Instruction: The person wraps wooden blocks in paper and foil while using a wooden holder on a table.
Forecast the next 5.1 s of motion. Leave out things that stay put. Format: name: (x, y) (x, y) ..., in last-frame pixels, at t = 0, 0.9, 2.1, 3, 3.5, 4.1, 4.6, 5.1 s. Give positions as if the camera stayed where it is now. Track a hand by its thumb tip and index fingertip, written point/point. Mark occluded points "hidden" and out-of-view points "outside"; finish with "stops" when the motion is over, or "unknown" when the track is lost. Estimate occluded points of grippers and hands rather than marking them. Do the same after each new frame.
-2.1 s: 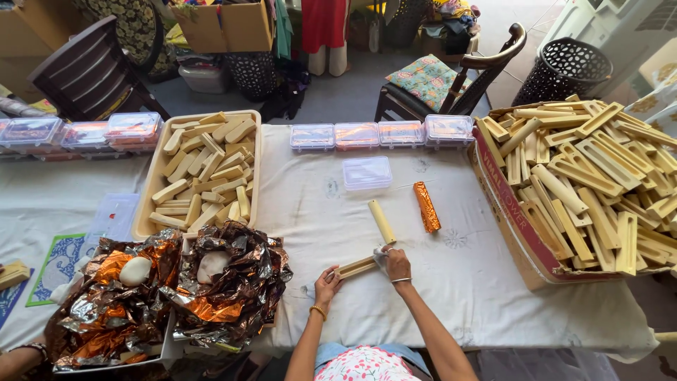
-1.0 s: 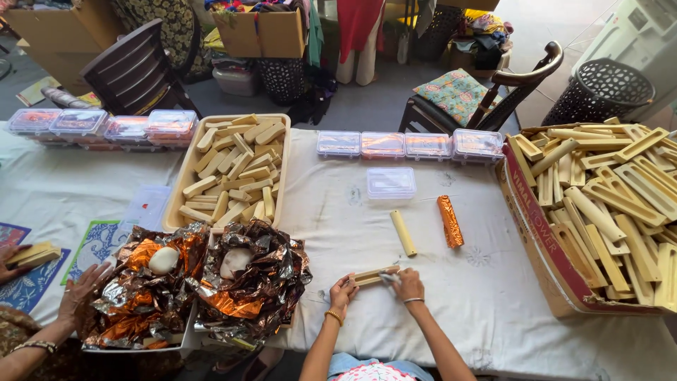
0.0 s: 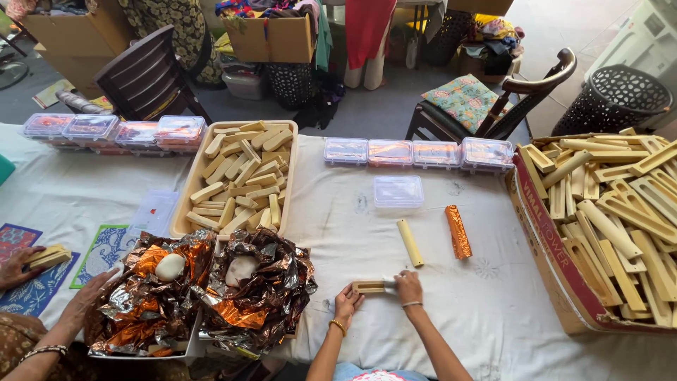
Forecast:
small white cloth: (390, 285) (358, 288) (398, 289) (384, 276) (381, 284) (382, 278) (354, 281) (371, 281)
left hand: (358, 286)/(358, 279) (361, 287)/(360, 277) (361, 285)/(369, 280) (362, 288)/(362, 282) (365, 291)/(365, 280) (351, 280)/(364, 281) (341, 276)/(359, 275) (349, 278)/(364, 283)
right hand: (395, 281)/(392, 274) (363, 287)/(359, 280) (406, 291)/(400, 280) (384, 276)/(389, 264) (385, 284)/(384, 267) (383, 277)/(382, 260) (348, 291)/(344, 270) (371, 286)/(370, 266)

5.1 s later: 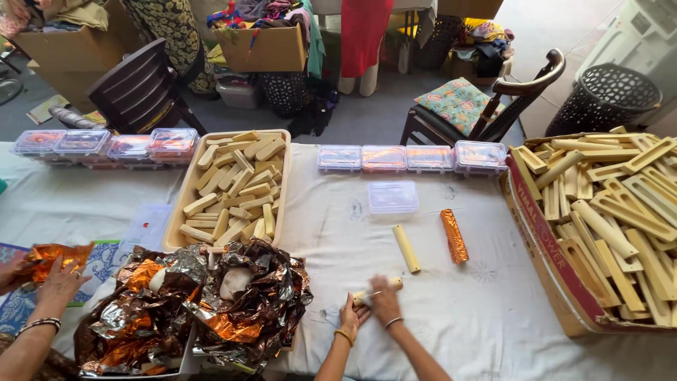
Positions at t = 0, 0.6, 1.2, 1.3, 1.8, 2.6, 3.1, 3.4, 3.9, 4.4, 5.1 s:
slotted wooden holder: (377, 291) (376, 296) (399, 288) (396, 287) (400, 285) (403, 286) (409, 293) (410, 282) (416, 300) (414, 293) (413, 307)
small white cloth: (371, 290) (391, 284) (407, 273) (410, 271) (397, 289) (406, 284) (424, 287) (403, 289) (438, 289) (434, 276) (437, 289)
left hand: (349, 288)/(364, 292) (351, 288)/(372, 293) (397, 302)/(396, 293) (396, 300)/(395, 292) (382, 286)/(395, 300) (389, 290)/(397, 312) (402, 311)/(394, 291) (398, 301)/(392, 291) (397, 306)/(401, 326) (401, 303)/(393, 313) (402, 316)/(398, 335)
right hand: (371, 295)/(369, 276) (385, 287)/(391, 271) (415, 257)/(416, 261) (422, 253)/(415, 259) (408, 258)/(404, 267) (409, 259)/(408, 270) (438, 262)/(434, 274) (399, 266)/(406, 272) (450, 264)/(440, 280) (429, 261)/(424, 265) (445, 265)/(436, 270)

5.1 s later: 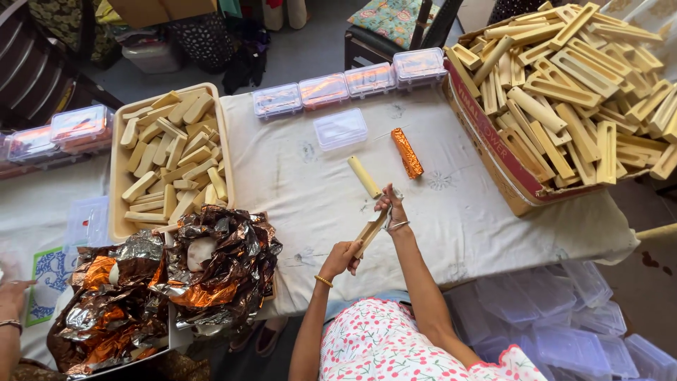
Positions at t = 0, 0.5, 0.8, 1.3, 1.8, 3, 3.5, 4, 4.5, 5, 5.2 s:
slotted wooden holder: (370, 231) (366, 218) (366, 230) (355, 203) (329, 201) (352, 218) (355, 219) (344, 200) (335, 225) (326, 223) (335, 227)
small white cloth: (389, 208) (368, 222) (377, 216) (355, 219) (334, 223) (363, 207) (363, 212) (344, 221) (347, 234) stops
left hand: (361, 241)/(361, 258) (354, 228)/(360, 241) (356, 235)/(353, 257) (352, 222)/(354, 240) (337, 235)/(341, 242) (347, 235)/(344, 242) (348, 237)/(343, 243) (347, 232)/(343, 238) (322, 221)/(318, 208) (310, 218)/(307, 211) (327, 222)/(323, 214)
right hand: (392, 184)/(386, 191) (356, 198)/(361, 198) (375, 191)/(378, 193) (345, 198)/(344, 201) (333, 222)/(330, 219) (365, 198)/(365, 191) (361, 203)/(367, 196) (346, 213)/(343, 206) (348, 241)/(344, 229) (344, 236)/(340, 224) (343, 237)/(338, 224)

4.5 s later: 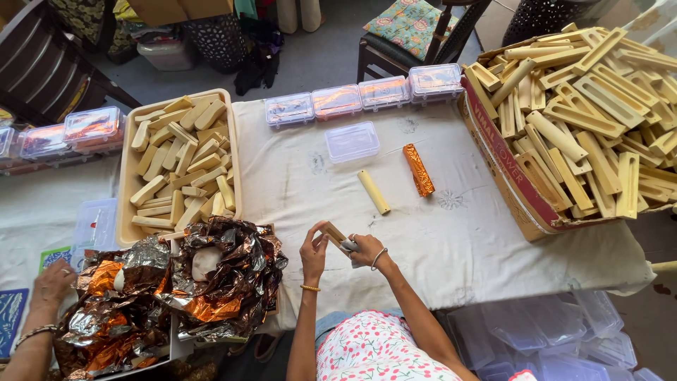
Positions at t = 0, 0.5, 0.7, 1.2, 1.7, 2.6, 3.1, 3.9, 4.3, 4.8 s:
slotted wooden holder: (338, 238) (330, 236) (339, 240) (338, 237) (337, 237) (372, 239) (342, 222) (352, 239) stops
small white cloth: (350, 248) (345, 242) (346, 245) (352, 241) (344, 238) (392, 211) (349, 234) (397, 213) (354, 237) (371, 227)
left hand: (326, 234)/(323, 220) (314, 230)/(311, 222) (330, 235)/(327, 226) (320, 231)/(318, 223) (339, 238)/(336, 224) (361, 255)/(363, 266) (345, 242)/(350, 254) (342, 248)/(344, 254) (338, 248)/(343, 247) (333, 245)/(340, 244)
right hand: (350, 255)/(347, 242) (347, 250)/(344, 237) (346, 251)/(341, 237) (352, 245)/(348, 232) (348, 242)/(340, 223) (404, 212)/(387, 212) (353, 228)/(334, 245) (387, 213)/(400, 215) (353, 243)/(353, 236) (368, 238)/(369, 231)

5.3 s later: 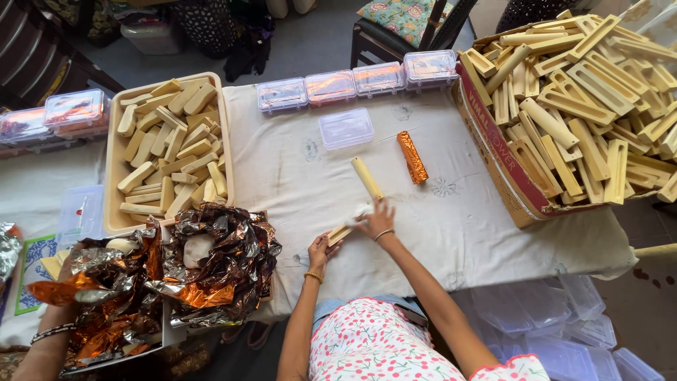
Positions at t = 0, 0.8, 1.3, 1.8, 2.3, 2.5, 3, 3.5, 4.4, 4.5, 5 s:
slotted wooden holder: (344, 231) (346, 227) (344, 225) (340, 229) (339, 228) (339, 228) (336, 230) (346, 226) (336, 212) (352, 214) (356, 222)
small white cloth: (362, 214) (343, 229) (331, 229) (361, 214) (348, 219) (359, 210) (347, 221) (334, 232) (335, 225) (351, 217) (362, 206)
left hand: (326, 233)/(331, 230) (323, 231)/(329, 230) (314, 227)/(326, 226) (321, 232)/(328, 226) (311, 233)/(326, 227) (317, 232)/(327, 226) (315, 233)/(326, 227) (315, 232)/(327, 229) (331, 230)/(340, 234) (340, 227)/(344, 234) (348, 231)/(356, 244)
right hand: (353, 227)/(357, 219) (342, 243)/(341, 227) (321, 252)/(320, 229) (344, 238)/(351, 208) (337, 248)/(332, 225) (341, 234)/(348, 206) (338, 247)/(336, 218) (327, 251)/(321, 232) (343, 216)/(337, 219) (339, 218)/(349, 218) (356, 199)/(353, 206)

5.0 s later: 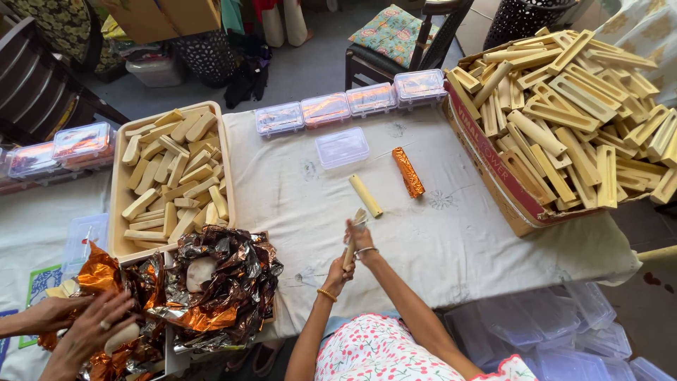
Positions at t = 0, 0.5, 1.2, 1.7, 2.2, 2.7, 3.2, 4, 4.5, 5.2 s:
slotted wooden holder: (353, 239) (359, 247) (359, 237) (351, 224) (358, 252) (363, 244) (369, 246) (334, 251) (328, 250) (356, 257)
small white cloth: (359, 223) (380, 223) (363, 224) (354, 229) (379, 223) (385, 222) (388, 225) (344, 261) (354, 245) (374, 232)
left hand: (347, 249)/(355, 261) (347, 251)/(346, 261) (348, 245)/(356, 261) (340, 240)/(337, 249) (348, 255)/(351, 271) (353, 252)/(353, 267) (353, 259)/(357, 266) (330, 242)/(321, 229) (311, 244)/(302, 241) (341, 260)/(340, 259)
right hand: (352, 217)/(350, 224) (370, 213)/(370, 221) (354, 221)/(352, 225) (354, 224)/(346, 223) (376, 211)/(372, 225) (375, 216)/(370, 220) (383, 215)/(379, 220) (331, 272)/(341, 270) (340, 243)/(345, 262) (365, 229)/(371, 240)

